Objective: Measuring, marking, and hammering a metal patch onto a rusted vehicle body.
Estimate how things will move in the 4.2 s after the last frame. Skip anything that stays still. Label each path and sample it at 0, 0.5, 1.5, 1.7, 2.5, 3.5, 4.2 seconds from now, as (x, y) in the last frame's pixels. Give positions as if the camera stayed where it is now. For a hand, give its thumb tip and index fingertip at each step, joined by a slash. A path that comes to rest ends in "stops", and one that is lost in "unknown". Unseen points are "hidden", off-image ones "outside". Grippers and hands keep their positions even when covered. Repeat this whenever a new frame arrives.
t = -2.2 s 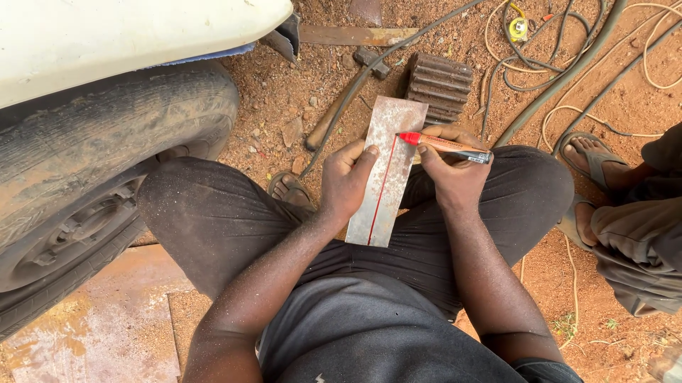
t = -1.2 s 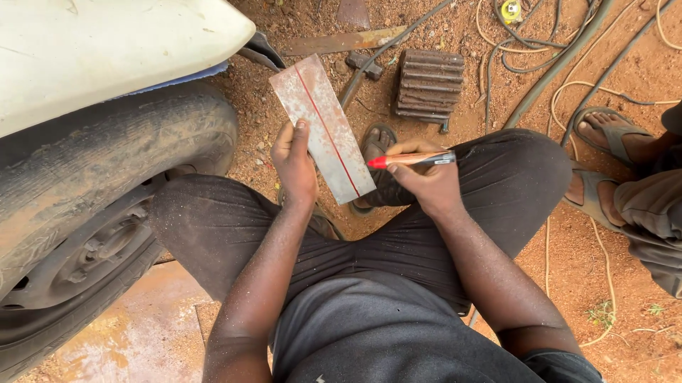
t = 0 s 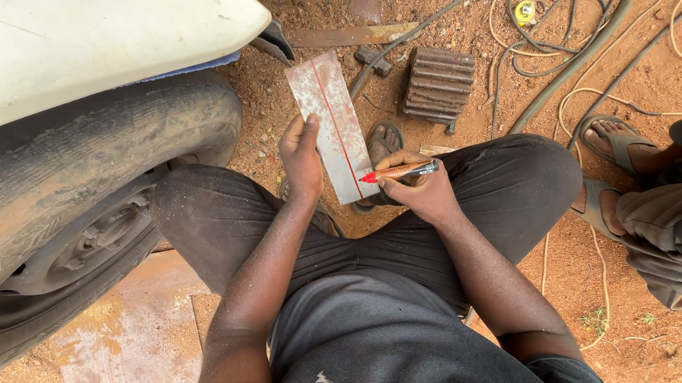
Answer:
rectangular metal plate: (332, 128) (337, 139) (334, 146) (336, 147) (331, 137) (347, 161) (383, 161)
red marker pen: (399, 172) (413, 163) (427, 166) (425, 167) (404, 174) (399, 175) (435, 158)
left hand: (312, 119)/(321, 133) (312, 123)/(324, 120) (313, 137)/(328, 136) (314, 137)/(327, 137) (305, 122)/(315, 120) (337, 142)/(343, 134) (375, 168)/(363, 146)
right hand: (381, 182)/(381, 170) (394, 172)/(395, 159) (406, 171)/(407, 157) (404, 172)/(405, 159) (388, 187)/(383, 174) (383, 183)/(382, 160) (410, 150)/(426, 136)

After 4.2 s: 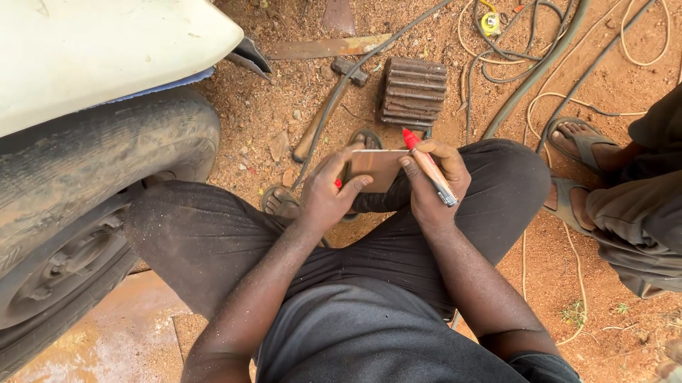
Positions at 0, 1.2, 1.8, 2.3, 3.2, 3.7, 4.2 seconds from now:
rectangular metal plate: (377, 170) (364, 176) (365, 178) (361, 174) (354, 146) (355, 116) (353, 69)
red marker pen: (429, 168) (425, 156) (426, 155) (420, 160) (407, 168) (405, 170) (402, 173)
red marker cap: (338, 184) (333, 182) (334, 183) (330, 179) (319, 154) (316, 129) (306, 88)
left hand: (369, 177)/(357, 154) (358, 169)/(351, 174) (359, 170)/(343, 186) (356, 165)/(348, 174) (344, 137)/(337, 148) (343, 107)/(337, 121) (336, 60)/(325, 87)
right hand: (405, 159)/(421, 146) (398, 148)/(405, 136) (400, 149)/(407, 135) (393, 154)/(400, 140) (379, 165)/(385, 151) (379, 169)/(384, 152) (377, 172)/(382, 156)

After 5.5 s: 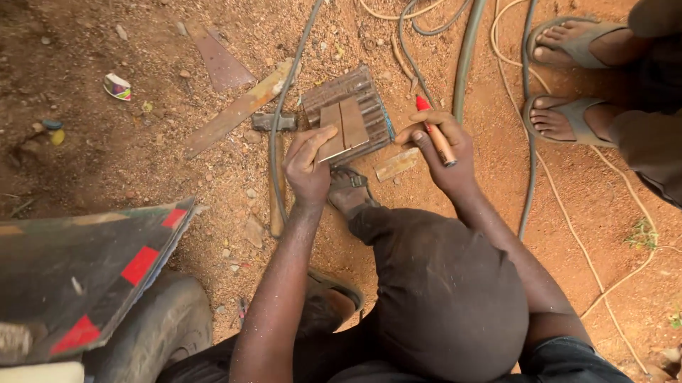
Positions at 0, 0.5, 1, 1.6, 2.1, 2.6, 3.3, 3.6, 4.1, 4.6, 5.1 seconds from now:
rectangular metal plate: (342, 129) (342, 102) (332, 106) (335, 103) (335, 103) (335, 103) (352, 111) (368, 167) (336, 148) stops
red marker pen: (436, 131) (418, 129) (419, 130) (390, 162) (368, 171) (384, 161) (392, 160) stops
red marker cap: hidden hidden hidden (313, 144) (335, 152) (349, 144) (409, 141) stops
left hand: (325, 140)/(330, 131) (333, 137)/(337, 126) (320, 121)/(323, 126) (312, 143)/(316, 124) (327, 151)/(336, 142) (346, 150)/(350, 132) (342, 107)/(329, 97) (339, 162)/(346, 168) (331, 174)/(320, 160) (319, 184)/(323, 187) (285, 170)/(286, 167)
right hand: (418, 134)/(415, 120) (397, 135)/(400, 119) (396, 141)/(409, 115) (374, 177)/(374, 146) (355, 175)/(348, 153) (377, 158)/(363, 150) (380, 165)/(380, 165) (408, 149)/(404, 144) (363, 161)/(356, 149) (367, 122)/(358, 110) (388, 137)/(391, 116)

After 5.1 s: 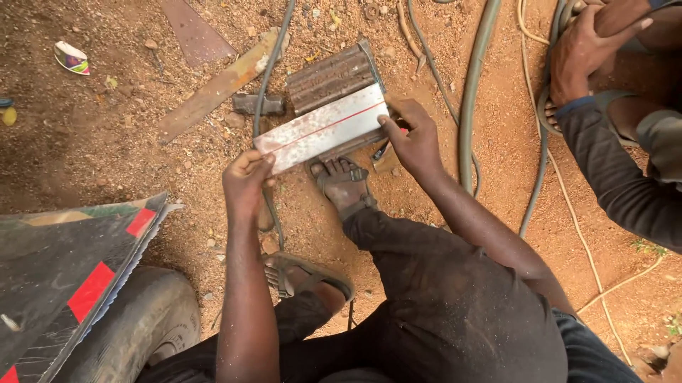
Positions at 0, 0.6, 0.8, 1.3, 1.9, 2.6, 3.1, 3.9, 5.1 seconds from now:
rectangular metal plate: (322, 129) (322, 128) (322, 128) (322, 128) (322, 128) (325, 121) (364, 131) (356, 128) (353, 136)
wooden-handled hammer: (261, 138) (261, 138) (261, 138) (242, 163) (255, 232) (307, 306) (297, 293) stops
blue steel chisel: (373, 67) (373, 67) (373, 67) (404, 74) (433, 108) (436, 141) (401, 82) (435, 201) (228, 204)
left hand: (270, 159)/(271, 155) (256, 153)/(257, 152) (267, 167)/(260, 160) (268, 191)/(245, 172) (272, 240)/(269, 244) (315, 320)/(312, 317) (312, 276)/(281, 248) (305, 146)/(294, 137) (270, 182)/(261, 173)
right hand: (381, 119)/(385, 94) (405, 93)/(401, 83) (391, 115)/(392, 101) (428, 102)/(432, 104) (440, 128)/(441, 121) (392, 117)/(400, 105) (363, 97)/(372, 78) (412, 158)/(419, 139) (331, 264)/(308, 232)

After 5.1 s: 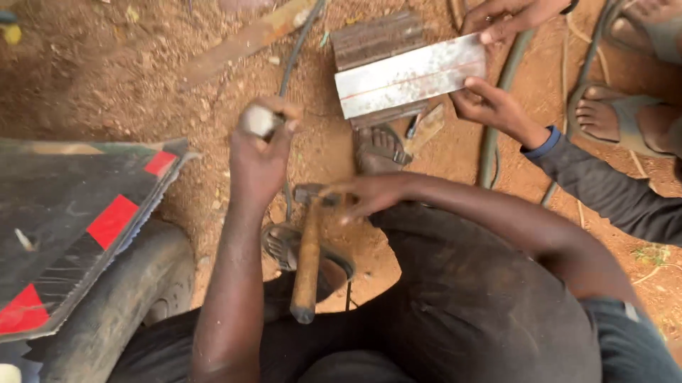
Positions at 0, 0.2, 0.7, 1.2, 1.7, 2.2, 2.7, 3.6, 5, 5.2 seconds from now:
rectangular metal plate: (411, 77) (411, 77) (408, 70) (420, 31) (415, 46) (423, 26) stops
wooden-handled hammer: (309, 251) (307, 247) (318, 193) (319, 120) (319, 120) (319, 120) (319, 120) (380, 154) (449, 116) (545, 157)
blue steel chisel: (262, 122) (279, 115) (313, 85) (317, 30) (331, 67) (304, 83) (270, 86) (330, 32) (376, 46) (377, 45)
left hand: (299, 121)/(292, 108) (309, 109)/(299, 100) (331, 85)/(321, 86) (354, 35)/(340, 33) (346, 78)/(332, 84) (321, 97)/(311, 99) (288, 87)/(287, 78) (356, 41)/(333, 25) (367, 58)/(362, 24) (373, 62)/(369, 24)
right hand: (343, 224)/(320, 191) (317, 235)/(303, 212) (341, 167)/(332, 167) (440, 50)/(415, 62) (344, 143)/(341, 148) (303, 164)/(286, 160) (330, 129)/(288, 126) (405, 179)/(404, 163) (444, 159)/(447, 149) (481, 183)/(479, 127)

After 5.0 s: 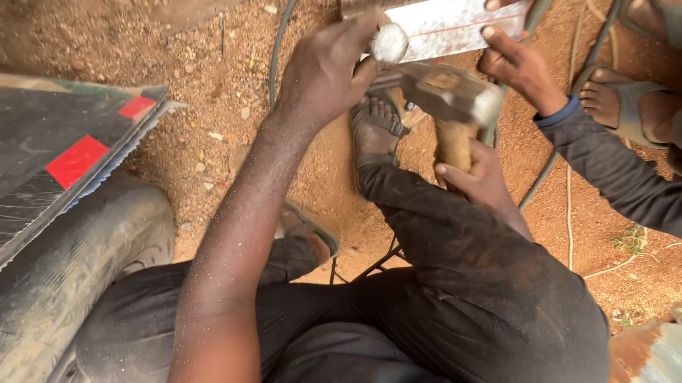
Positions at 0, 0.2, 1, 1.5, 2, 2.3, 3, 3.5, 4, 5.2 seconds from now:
wooden-handled hammer: (453, 128) (551, 185) (490, 173) (497, 182) (519, 196) (561, 217) (626, 278) (624, 272) (619, 253) (640, 283)
left hand: (376, 56)/(376, 20) (381, 61)/(383, 22) (373, 54)/(372, 19) (374, 50)/(372, 28) (387, 50)/(384, 33) (392, 57)/(391, 32) (405, 51)/(396, 33) (414, 46)/(406, 25) (418, 47)/(407, 32) (425, 41)/(418, 33)
right hand: (438, 169)/(441, 159) (475, 198)/(479, 142) (476, 205)/(479, 157) (461, 192)/(467, 140) (477, 212)/(480, 174) (479, 208)/(490, 157) (486, 238)/(495, 222) (497, 235)/(508, 207) (507, 224)/(529, 180) (509, 244)/(541, 189)

